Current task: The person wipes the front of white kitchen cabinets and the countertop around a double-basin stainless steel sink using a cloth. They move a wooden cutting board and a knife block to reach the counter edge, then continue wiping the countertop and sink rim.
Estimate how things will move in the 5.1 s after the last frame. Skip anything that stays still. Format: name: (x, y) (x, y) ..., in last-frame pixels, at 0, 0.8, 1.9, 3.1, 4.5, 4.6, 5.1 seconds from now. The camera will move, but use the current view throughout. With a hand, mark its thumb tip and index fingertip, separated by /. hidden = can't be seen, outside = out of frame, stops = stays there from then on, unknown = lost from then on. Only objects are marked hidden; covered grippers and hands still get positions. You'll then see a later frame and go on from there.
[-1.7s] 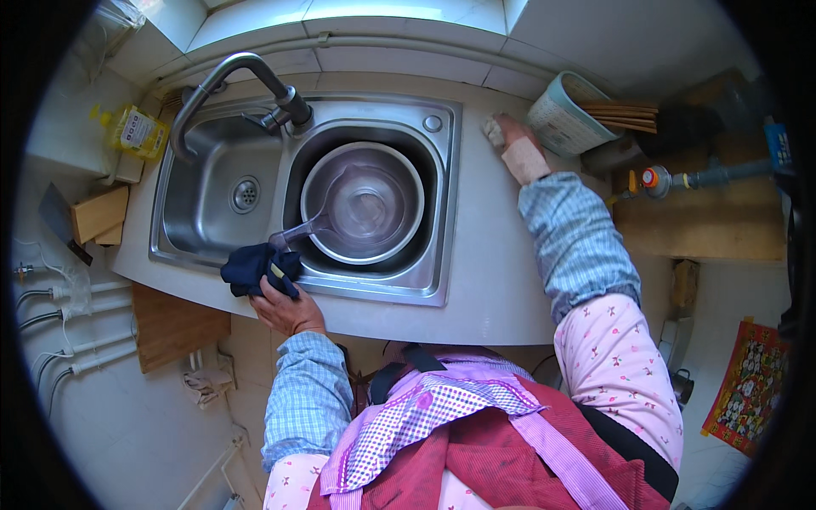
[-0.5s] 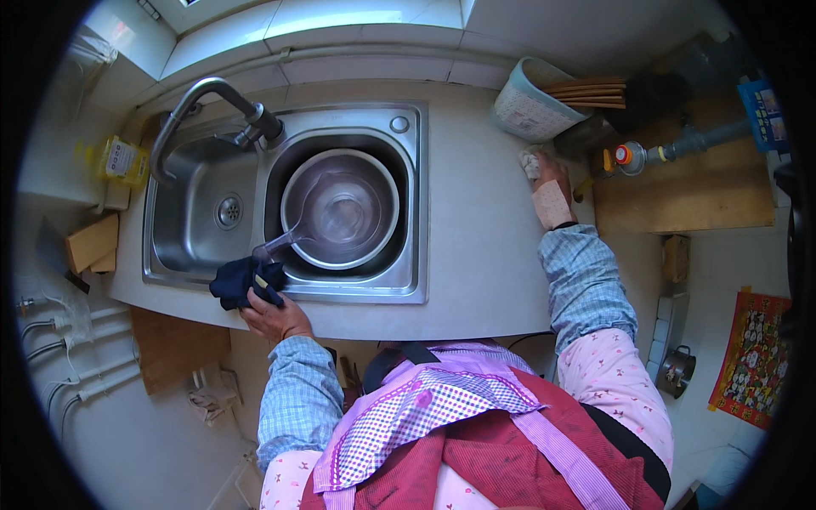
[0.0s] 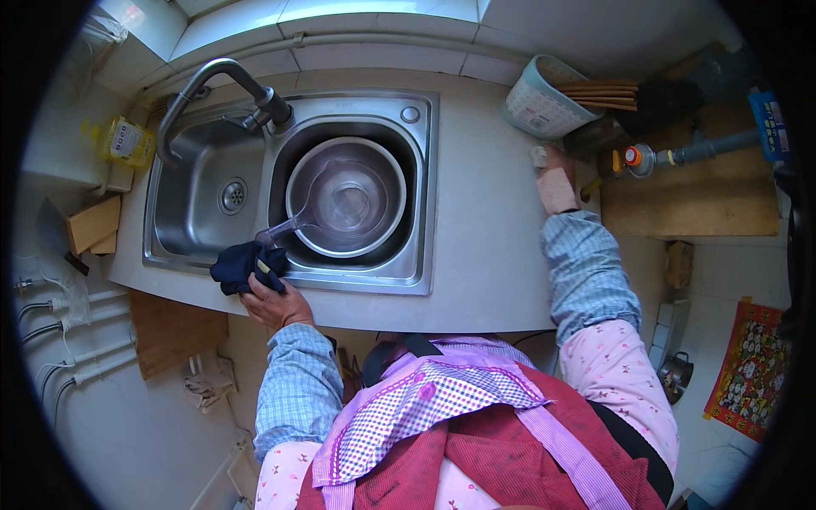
off-white wiping cloth: (541, 156) (466, 152) (488, 304) (503, 300) (463, 164) (467, 159) (496, 153)
dark navy cloth with yellow patches: (249, 266) (250, 268) (248, 258) (349, 241) stops
left hand: (275, 280)/(248, 273) (277, 279)/(250, 272) (276, 272)/(249, 267) (355, 266)/(342, 243) (353, 273)/(341, 249) stops
right hand: (535, 155)/(533, 144) (477, 160)/(466, 135) (489, 317)/(488, 295) (508, 312)/(496, 289) (473, 181)/(464, 154) (476, 174)/(468, 148) (499, 163)/(496, 143)

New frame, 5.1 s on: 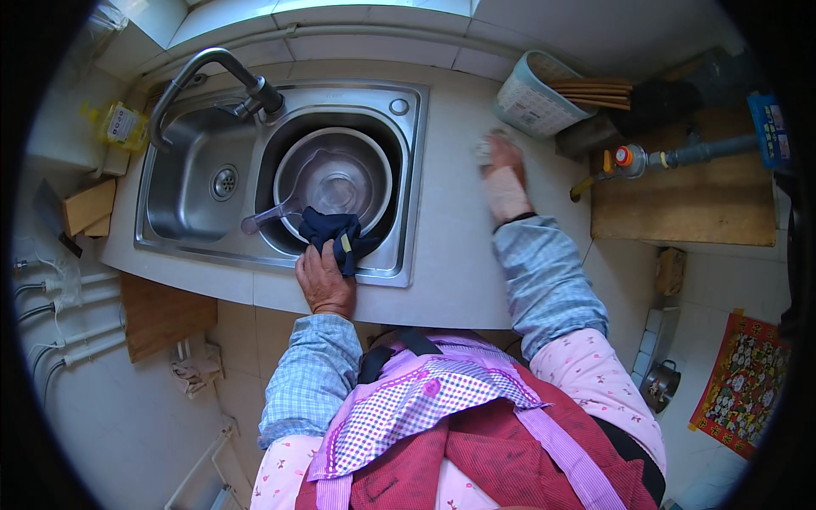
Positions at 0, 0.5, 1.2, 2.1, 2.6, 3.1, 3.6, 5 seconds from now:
off-white wiping cloth: (486, 149) (510, 146) (487, 198) (490, 250) (516, 199) (514, 216) (501, 241) (479, 306)
right hand: (489, 158)/(487, 139) (507, 149)/(509, 135) (496, 201)/(489, 184) (496, 266)/(489, 243) (520, 217)/(515, 191) (521, 232)/(512, 208) (503, 258)/(497, 235) (483, 321)/(473, 302)

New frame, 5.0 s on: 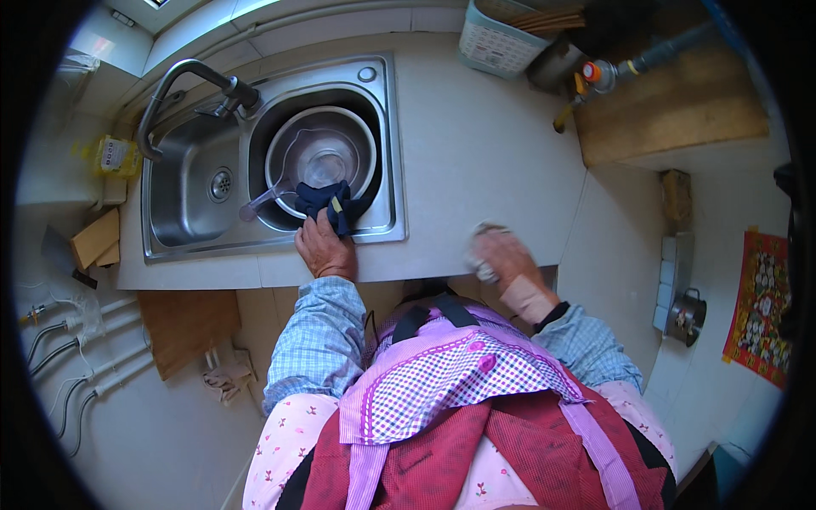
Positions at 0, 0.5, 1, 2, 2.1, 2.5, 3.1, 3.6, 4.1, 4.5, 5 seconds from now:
off-white wiping cloth: (483, 251) (488, 240) (492, 231) (505, 181) (519, 203) (480, 155) (475, 99) (510, 130) (510, 139) (527, 126) (423, 88)
dark navy cloth with yellow patches: (328, 204) (308, 202) (455, 182) (607, 283) (605, 282) (619, 283) stops
left hand: (337, 226)/(324, 208) (317, 216)/(304, 206) (453, 199)/(453, 179) (483, 189)/(489, 164) (510, 230)/(528, 212) (472, 188)/(477, 162) (483, 131)/(484, 106) (510, 158)/(518, 141) (504, 164)/(516, 150) (518, 153)/(529, 142) (443, 110)/(430, 89)
right hand: (490, 266)/(476, 248) (496, 252)/(485, 237) (519, 257)/(539, 190) (586, 290)/(604, 276) (586, 290)/(602, 278) (603, 288)/(622, 279) stops

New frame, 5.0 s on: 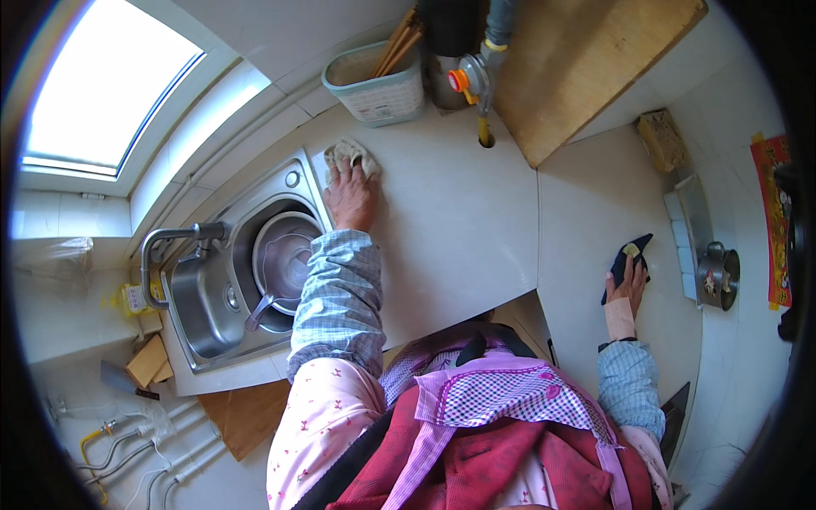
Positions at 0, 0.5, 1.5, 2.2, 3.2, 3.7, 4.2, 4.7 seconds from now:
off-white wiping cloth: (351, 162) (485, 206) (481, 248) (489, 241) (513, 278) (526, 286) (547, 262) (542, 279)
dark navy cloth with yellow patches: (627, 264) (629, 262) (626, 261) (638, 279) stops
left hand: (373, 176)/(356, 161) (485, 237)/(492, 222) (483, 284)/(485, 262) (386, 270)/(372, 251) stops
right hand: (609, 275)/(631, 255) (607, 277)/(630, 256) (610, 270)/(623, 251) (478, 257)/(487, 219) (524, 290)/(512, 269) (539, 298)/(524, 279) (547, 264)/(549, 241) (550, 285)/(537, 271)

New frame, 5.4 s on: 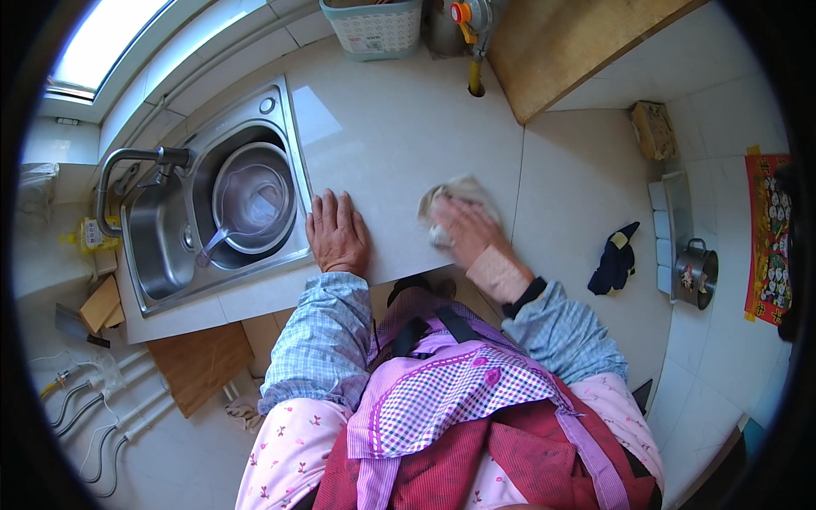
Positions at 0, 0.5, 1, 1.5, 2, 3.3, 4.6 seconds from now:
off-white wiping cloth: (456, 208) (423, 178) (476, 163) (458, 145) (432, 87) (434, 79) (536, 205)
right hand: (445, 247)/(437, 217) (415, 217)/(405, 183) (458, 196)/(462, 156) (442, 173)/(445, 138) (420, 95)/(429, 72) (432, 95)/(434, 71) (511, 208)/(511, 184)

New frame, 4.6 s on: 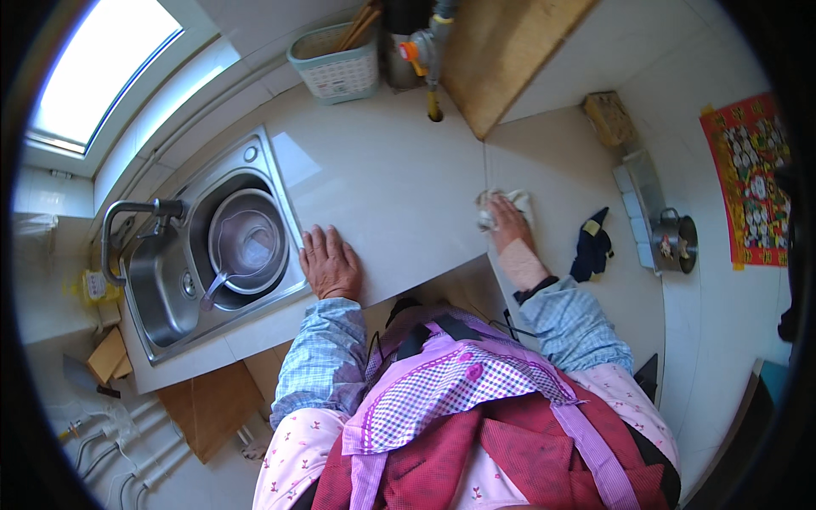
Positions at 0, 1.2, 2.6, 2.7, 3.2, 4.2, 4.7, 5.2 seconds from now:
off-white wiping cloth: (505, 210) (556, 182) (573, 315) (582, 318) (618, 315) (581, 236) (584, 234) (552, 256)
dark navy cloth with yellow patches: (592, 247) (592, 247) (592, 247) (594, 255) (582, 251) (499, 169) stops
left hand: (345, 247)/(328, 227) (407, 217)/(391, 194) (397, 212)/(380, 189) stops
right hand: (484, 218)/(481, 196) (532, 196)/(538, 170) (550, 328)/(547, 311) (563, 329)/(561, 313) (583, 268)/(601, 247) (539, 246)/(551, 222) (545, 239)/(554, 216) (523, 280)/(522, 255)

